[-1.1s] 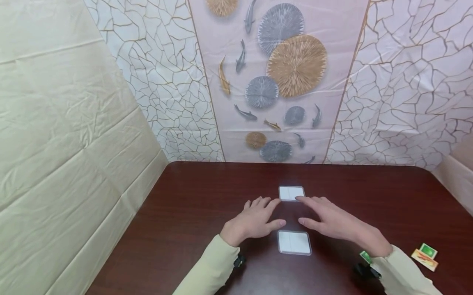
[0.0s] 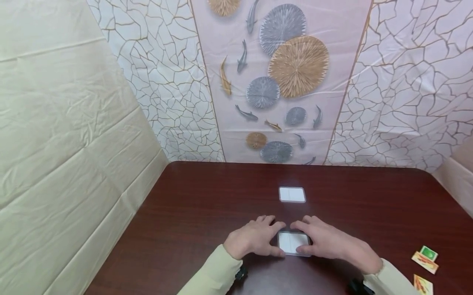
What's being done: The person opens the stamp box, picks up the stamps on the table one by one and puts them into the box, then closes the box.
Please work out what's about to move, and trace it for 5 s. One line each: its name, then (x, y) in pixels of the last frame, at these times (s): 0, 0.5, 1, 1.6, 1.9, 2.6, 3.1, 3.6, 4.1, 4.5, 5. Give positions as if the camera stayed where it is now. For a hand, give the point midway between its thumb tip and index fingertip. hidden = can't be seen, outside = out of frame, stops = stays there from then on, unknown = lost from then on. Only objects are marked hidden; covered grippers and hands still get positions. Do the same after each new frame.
clear plastic box lid: (294, 243) (294, 243) (295, 243) (295, 243) (295, 242) (296, 243) (296, 243) (295, 242) (295, 241) (299, 238) (302, 230)
right hand: (296, 237) (296, 241) (296, 243) (297, 243) (296, 243) (297, 243) (297, 243) (297, 243) (298, 244) (303, 240) (304, 232)

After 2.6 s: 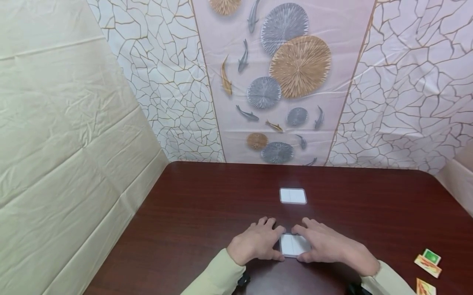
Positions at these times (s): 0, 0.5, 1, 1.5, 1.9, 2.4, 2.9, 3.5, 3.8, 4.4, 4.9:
clear plastic box lid: (296, 245) (296, 245) (296, 244) (296, 244) (300, 240) (303, 232) (303, 226) (298, 221) (296, 221) (294, 222) (293, 223)
right hand: (298, 245) (298, 246) (298, 245) (299, 246) (304, 242) (305, 234) (305, 227) (301, 222) (299, 220) (296, 221) (299, 226)

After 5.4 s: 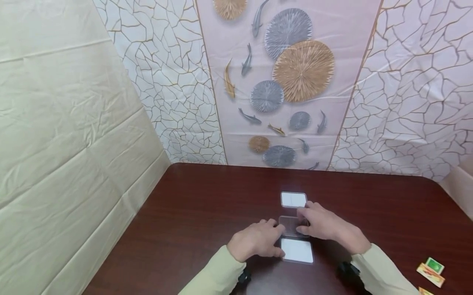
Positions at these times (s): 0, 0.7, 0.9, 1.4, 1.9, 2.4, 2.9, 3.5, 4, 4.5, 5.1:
left hand: (287, 244) (287, 224) (287, 220) (289, 207) (287, 202) (287, 200) stops
right hand: (303, 226) (303, 215) (302, 213) (300, 205) (300, 202) (299, 201) (300, 202) (296, 202) stops

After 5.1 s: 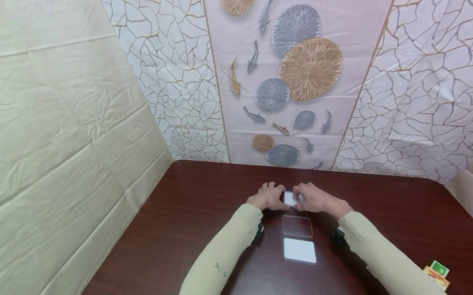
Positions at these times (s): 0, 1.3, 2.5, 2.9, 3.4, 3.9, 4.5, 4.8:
clear plastic box lid: (297, 198) (299, 192) (298, 187) stops
right hand: (299, 203) (302, 195) (301, 189) (299, 188) (298, 188) (298, 188) (304, 188) (309, 189)

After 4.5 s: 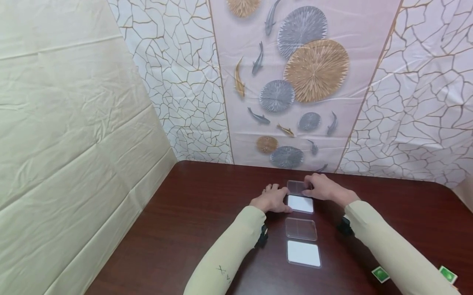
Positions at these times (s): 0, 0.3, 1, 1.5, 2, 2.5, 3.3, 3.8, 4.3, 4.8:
right hand: (308, 190) (313, 191) (325, 197) (332, 205) (340, 215) (348, 229) (363, 248) (373, 261) (381, 268) (382, 269)

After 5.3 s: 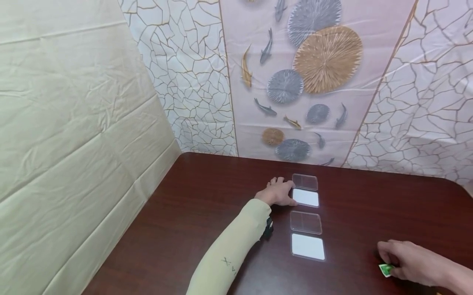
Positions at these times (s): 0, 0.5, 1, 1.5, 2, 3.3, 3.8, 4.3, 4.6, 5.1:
green postage stamp: (387, 270) (386, 269) (384, 261) (379, 242) (376, 233) (347, 215) (335, 207) (327, 202) (324, 200) (316, 199)
right hand: (390, 264) (391, 265) (385, 256) (380, 239) (373, 229) (350, 212) (339, 205) (330, 200) (326, 198) (320, 196)

